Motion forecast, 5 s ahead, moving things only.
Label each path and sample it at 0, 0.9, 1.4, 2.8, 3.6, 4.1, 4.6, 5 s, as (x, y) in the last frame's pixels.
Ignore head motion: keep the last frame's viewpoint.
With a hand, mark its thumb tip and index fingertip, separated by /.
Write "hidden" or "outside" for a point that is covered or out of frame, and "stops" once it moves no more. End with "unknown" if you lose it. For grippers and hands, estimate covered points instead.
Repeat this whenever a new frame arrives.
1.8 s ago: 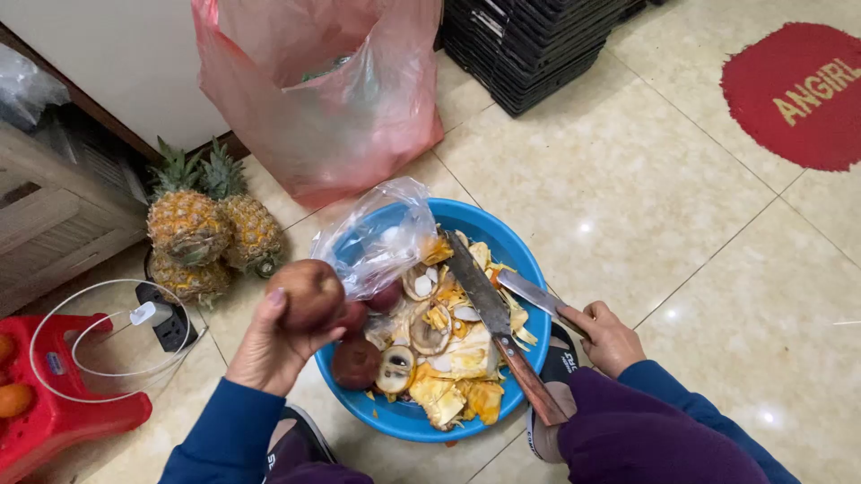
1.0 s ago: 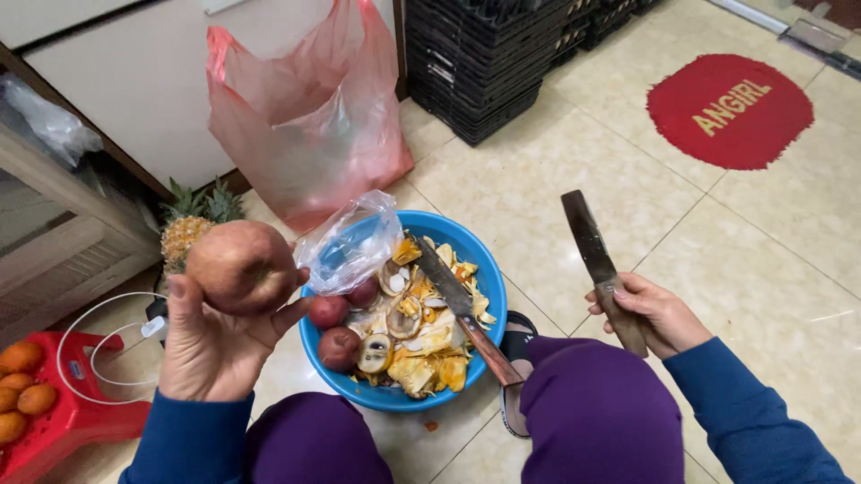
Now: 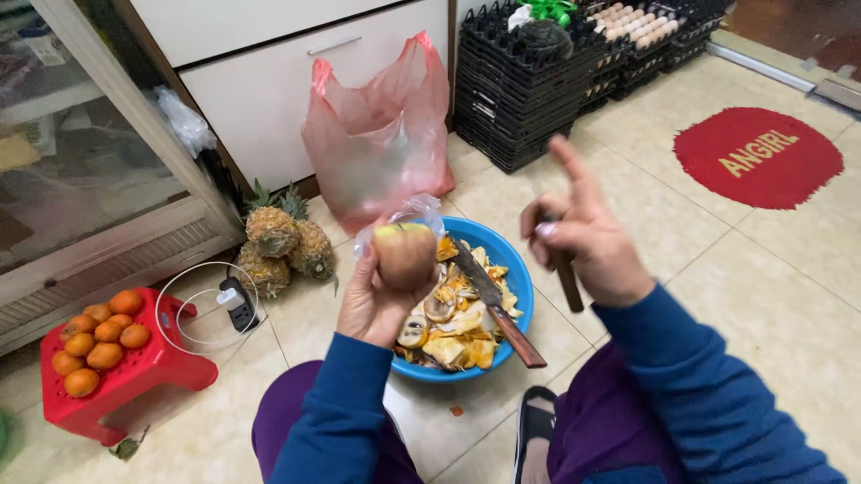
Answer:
red apple: (404, 254) (447, 285) (448, 286) (445, 287) (454, 297) (458, 303) stops
blunt-tipped knife with dark brown handle: (560, 262) (480, 321) (481, 322) (473, 319) (471, 306) stops
left hand: (371, 247)/(384, 220) (429, 302)/(431, 260) (436, 305)/(432, 260) (441, 308)/(420, 262) (454, 330)/(420, 265) (429, 308)/(452, 283) (415, 301)/(451, 281) (449, 334)/(448, 272)
right hand: (551, 238)/(553, 139) (488, 350)/(474, 296) (489, 350)/(474, 296) (475, 342)/(472, 286) (479, 330)/(476, 271) (474, 344)/(474, 278) (476, 346)/(470, 284) (477, 343)/(476, 279)

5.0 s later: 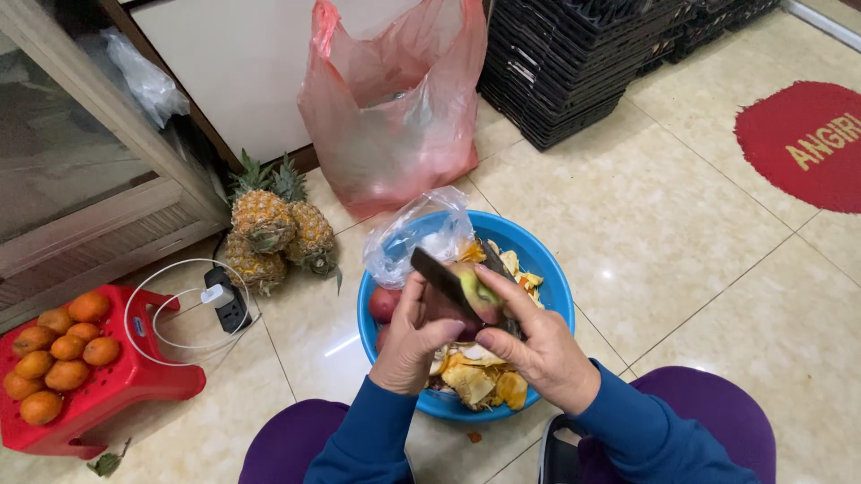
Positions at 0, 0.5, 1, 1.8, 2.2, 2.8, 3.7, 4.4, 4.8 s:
red apple: (461, 298) (467, 302) (457, 296) (444, 288) (437, 285) (424, 286) (436, 296) (438, 285) (453, 290)
blunt-tipped knife with dark brown handle: (471, 307) (467, 310) (474, 296) (521, 281) (509, 307) (468, 329) (465, 316) (472, 311) (475, 310)
left hand: (450, 329)/(449, 266) (430, 300)/(462, 281) (466, 337)/(439, 268) (443, 309)/(419, 253) (399, 285)/(420, 264) (384, 281)/(423, 264) (400, 291)/(437, 272) (392, 281)/(426, 261) (444, 327)/(438, 260)
right hand: (479, 339)/(479, 273) (483, 347)/(488, 270) (484, 326)/(482, 269) (531, 269)/(508, 245) (500, 315)/(493, 252) (471, 355)/(461, 285) (478, 341)/(469, 287) (484, 336)/(473, 278) (484, 333)/(481, 268)

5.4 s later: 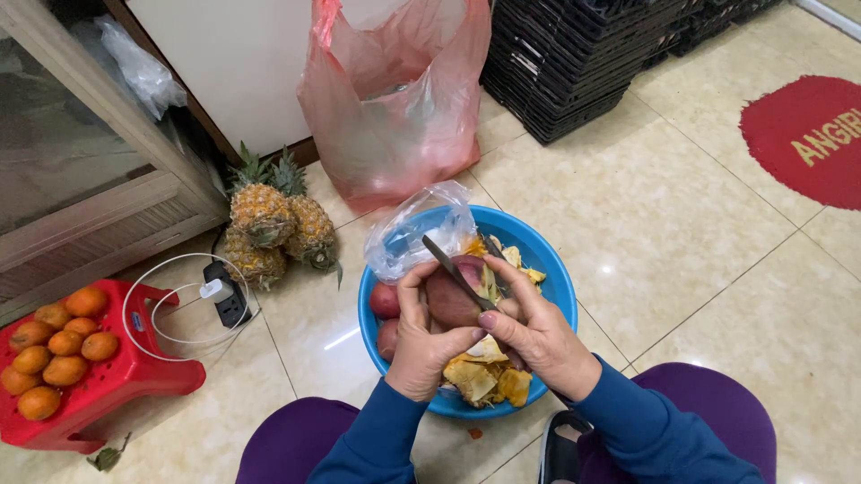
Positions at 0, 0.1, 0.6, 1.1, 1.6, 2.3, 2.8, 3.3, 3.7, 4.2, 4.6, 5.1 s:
red apple: (461, 290) (461, 292) (458, 295) (463, 291) (455, 288) (454, 289) (454, 292) (454, 303) (446, 309) (435, 312) (431, 312) (434, 320)
blunt-tipped knife with dark brown handle: (479, 298) (481, 297) (486, 295) (515, 293) (510, 298) (480, 317) (482, 307) (501, 303) (516, 297) (487, 319) (474, 344) (469, 338)
left hand: (479, 335)/(437, 262) (484, 333)/(437, 266) (493, 339)/(441, 272) (480, 336)/(439, 263) (437, 318)/(432, 258) (461, 338)/(433, 255) (474, 337)/(427, 264) (457, 321)/(437, 256) (408, 282)/(432, 274) (399, 283)/(442, 278) (394, 276)/(444, 291) (400, 287)/(437, 293)
right hand: (488, 315)/(485, 260) (488, 313)/(485, 259) (495, 315)/(491, 257) (521, 298)/(510, 239) (520, 313)/(498, 257) (488, 342)/(488, 262) (486, 329)/(483, 260) (507, 310)/(481, 268) (528, 285)/(497, 258) (513, 353)/(478, 282) (489, 366)/(460, 314) (484, 356)/(462, 326)

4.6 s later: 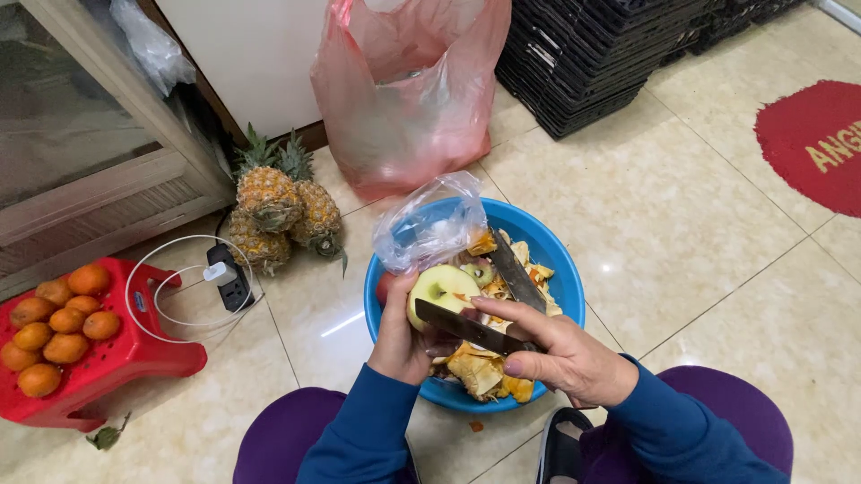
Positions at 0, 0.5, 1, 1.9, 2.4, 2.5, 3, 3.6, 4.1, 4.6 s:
red apple: (444, 304) (447, 312) (448, 309) (423, 287) (420, 292) (421, 293) (417, 291) (414, 283) (432, 279) (455, 312)
blunt-tipped knife with dark brown handle: (490, 337) (482, 331) (499, 320) (526, 296) (503, 333) (503, 333) (492, 330) (508, 339) (527, 307) (496, 319)
left hand: (409, 266)/(457, 283) (414, 277)/(451, 284) (416, 281)/(460, 264) (382, 255)/(413, 255) (386, 265)/(417, 256) (388, 267)/(418, 255) (383, 273)/(407, 256) (375, 268)/(402, 251) (394, 271)/(425, 256) (423, 279)/(464, 280)
right hand: (505, 361)/(475, 307) (497, 350)/(475, 319) (515, 324)/(493, 293) (524, 308)/(505, 248) (526, 362)/(492, 321) (523, 364)/(491, 324) (505, 357)/(482, 318) (502, 341)/(484, 297) (527, 315)/(519, 258) (497, 352)/(484, 288)

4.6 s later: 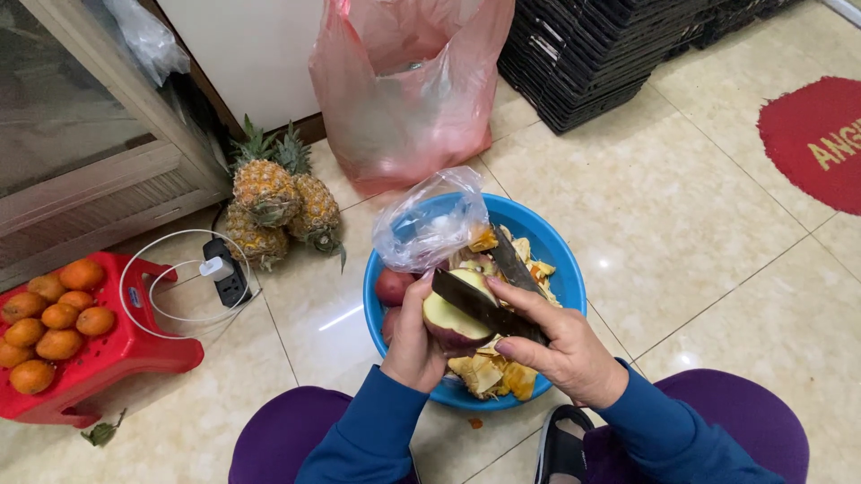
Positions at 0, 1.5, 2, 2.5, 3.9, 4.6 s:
red apple: (459, 309) (460, 305) (460, 315) (457, 330) (473, 306) (472, 298)
blunt-tipped knife with dark brown handle: (500, 317) (503, 302) (497, 303) (492, 317) (503, 290) (504, 288)
left hand: (427, 276)/(468, 277) (428, 265)/(455, 271) (426, 272)/(452, 273) (435, 280)/(456, 287) (444, 293)/(470, 269) (459, 295)/(456, 263)
right hand: (502, 350)/(488, 286) (500, 337)/(493, 277) (510, 338)/(496, 286) (510, 350)/(492, 298) (527, 329)/(510, 280) (507, 326)/(501, 267)

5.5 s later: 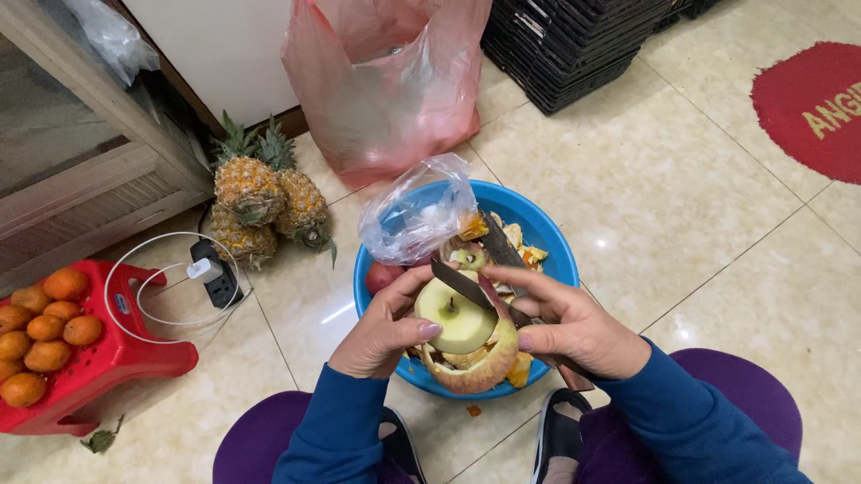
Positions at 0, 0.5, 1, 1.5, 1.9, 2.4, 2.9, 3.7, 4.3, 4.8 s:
red apple: (456, 312) (455, 289) (456, 284) (458, 298) (457, 311) (451, 285) (448, 287) (453, 299) (450, 281) (423, 259)
blunt-tipped knife with dark brown handle: (498, 304) (491, 281) (496, 279) (498, 286) (498, 294) (491, 283) (486, 283) (490, 284) (496, 284) (527, 232)
left hand: (438, 333)/(448, 268) (432, 300)/(435, 248) (447, 314)/(432, 251) (438, 327)/(440, 254) (424, 329)/(450, 261) (454, 299)/(436, 247) (450, 319)/(434, 249) (445, 335)/(444, 248) (452, 318)/(435, 241) (445, 281)/(408, 240)
right hand: (517, 346)/(492, 268) (501, 321)/(497, 254) (499, 316)/(490, 254) (514, 320)/(497, 267) (522, 331)/(498, 276) (480, 326)/(488, 241) (493, 318)/(480, 262) (505, 315)/(489, 267) (512, 301)/(496, 261) (521, 267)/(519, 222)

